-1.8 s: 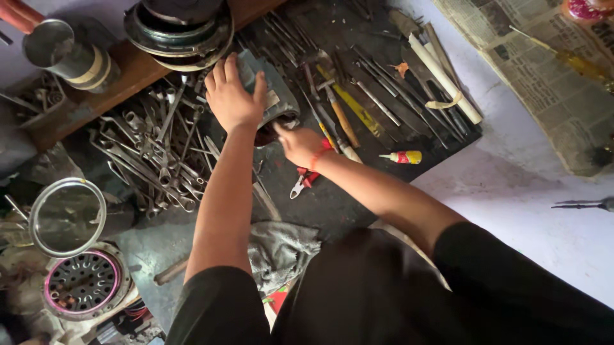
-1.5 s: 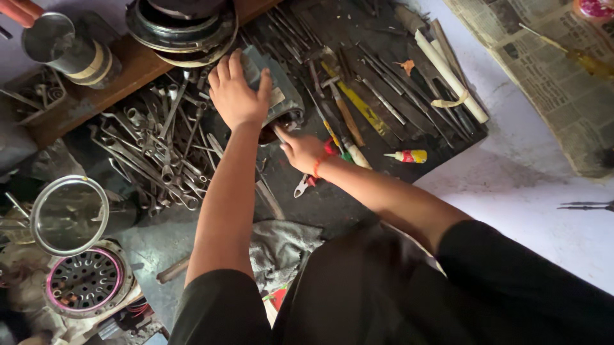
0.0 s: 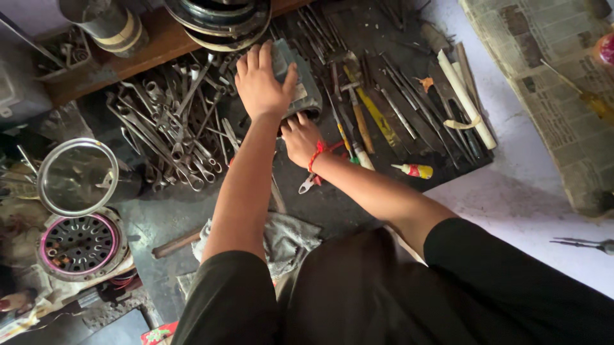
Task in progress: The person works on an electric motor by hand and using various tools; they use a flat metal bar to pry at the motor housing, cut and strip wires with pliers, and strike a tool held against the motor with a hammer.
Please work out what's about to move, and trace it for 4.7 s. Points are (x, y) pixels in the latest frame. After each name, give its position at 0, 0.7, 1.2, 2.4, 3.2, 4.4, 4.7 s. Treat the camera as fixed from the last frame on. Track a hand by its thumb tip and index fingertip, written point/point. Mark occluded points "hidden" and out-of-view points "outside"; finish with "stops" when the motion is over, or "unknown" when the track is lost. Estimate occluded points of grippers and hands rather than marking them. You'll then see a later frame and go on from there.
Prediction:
flat metal bar: hidden hidden hidden (292, 133) (281, 147) (295, 146) (299, 146)
right hand: (286, 136)/(284, 128) (283, 137)/(287, 134) (291, 137)/(284, 113) (294, 144)/(286, 117) (281, 164)/(280, 131) (296, 144)/(287, 120) (304, 161)/(292, 124)

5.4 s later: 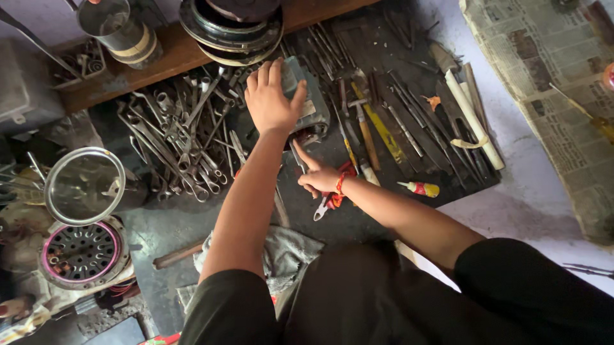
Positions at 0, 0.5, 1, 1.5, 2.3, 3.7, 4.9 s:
flat metal bar: (300, 162) (296, 159) (297, 155) (300, 149) (297, 162) (301, 158) (306, 158)
right hand: (302, 183)/(298, 143) (297, 179)/(295, 139) (296, 168)/(295, 135) (294, 162)/(300, 133) (298, 176)/(293, 172) (306, 159)/(310, 181) (313, 162)/(319, 186)

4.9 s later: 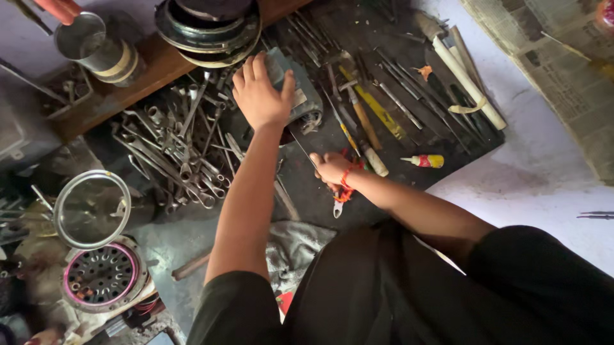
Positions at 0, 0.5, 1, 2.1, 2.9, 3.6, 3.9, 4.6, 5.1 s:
flat metal bar: (304, 151) (297, 138) (291, 137) (295, 142) (289, 134) (294, 132) (301, 140) (306, 146) (301, 140)
red-handled cutting pliers: (341, 196) (341, 194) (341, 194) (338, 197) (354, 201) stops
right hand: (311, 154)/(321, 177) (297, 131)/(303, 153) (291, 131)/(297, 153) (296, 148)/(311, 158) (286, 134)/(294, 145) (293, 123)/(302, 144) (304, 137)/(313, 158) (309, 143)/(320, 164) (303, 133)/(308, 150)

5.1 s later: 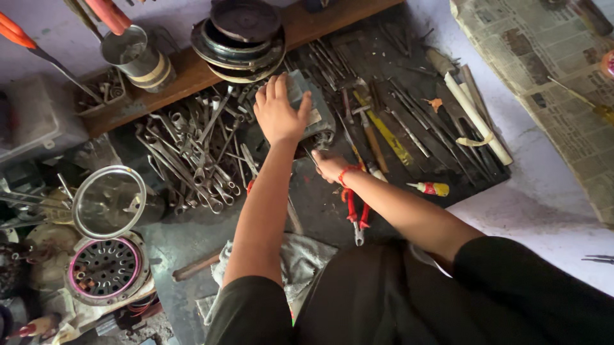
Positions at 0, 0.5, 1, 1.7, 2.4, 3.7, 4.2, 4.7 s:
left hand: (308, 94)/(282, 73) (308, 94)/(284, 74) (308, 94)/(284, 73) (310, 92)/(286, 71) (315, 92)/(289, 70) (314, 94)/(289, 73) (309, 122)/(274, 95) (341, 184)/(321, 141)
right hand: (314, 150)/(318, 167) (306, 141)/(313, 163) (312, 156)/(319, 177) (298, 144)/(303, 163) (307, 145)/(313, 165) (313, 152)/(315, 174) (310, 93)/(311, 82) (285, 80)/(290, 73)

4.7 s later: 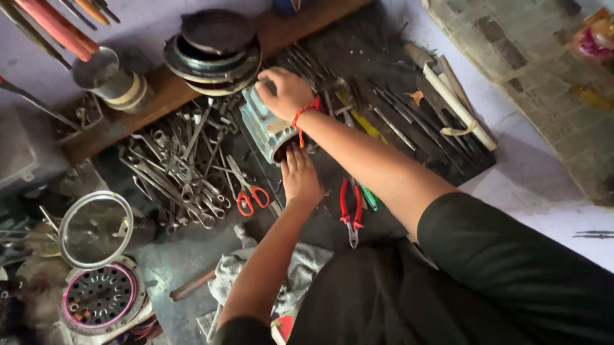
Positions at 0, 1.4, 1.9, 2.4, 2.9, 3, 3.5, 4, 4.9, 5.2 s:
left hand: (325, 186)/(300, 145) (304, 180)/(291, 157) (308, 171)/(287, 144) (310, 184)/(288, 151) (312, 182)/(289, 147) (312, 179)/(287, 147) (320, 170)/(292, 143) (328, 168)/(299, 142) (317, 138)/(316, 138) (318, 161)/(307, 137)

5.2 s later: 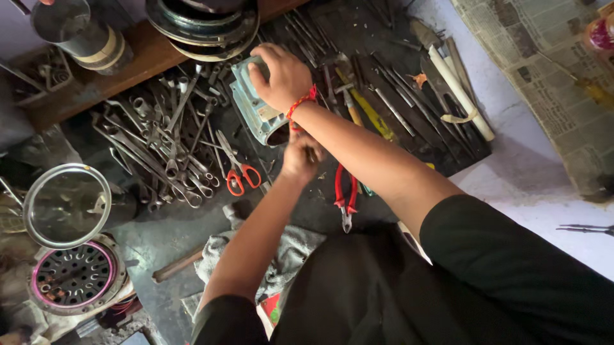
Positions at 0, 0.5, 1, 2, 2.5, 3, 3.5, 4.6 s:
flat metal bar: (308, 151) (288, 147) (294, 151) (285, 148) (292, 149) (298, 140) (302, 133) hidden
left hand: (316, 145)/(305, 117) (299, 149)/(287, 121) (300, 159)/(299, 150) (285, 149)/(289, 147) (293, 132)/(293, 139) (306, 127)/(301, 116) (307, 118)/(306, 116) (306, 154)/(289, 126)

